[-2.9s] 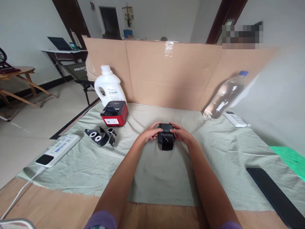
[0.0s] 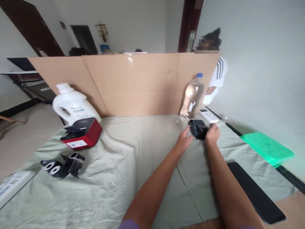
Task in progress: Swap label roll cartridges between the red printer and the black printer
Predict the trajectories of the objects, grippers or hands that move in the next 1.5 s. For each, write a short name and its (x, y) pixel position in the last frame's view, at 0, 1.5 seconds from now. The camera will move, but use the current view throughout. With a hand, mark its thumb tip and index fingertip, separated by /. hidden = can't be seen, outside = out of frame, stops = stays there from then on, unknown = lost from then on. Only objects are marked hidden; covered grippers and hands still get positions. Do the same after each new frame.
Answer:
black label printer: (199, 129) (171, 131)
red label printer with black top: (82, 134) (94, 125)
left hand: (192, 137)/(189, 125) (81, 127)/(81, 127)
right hand: (216, 123)/(209, 123) (91, 135)/(103, 118)

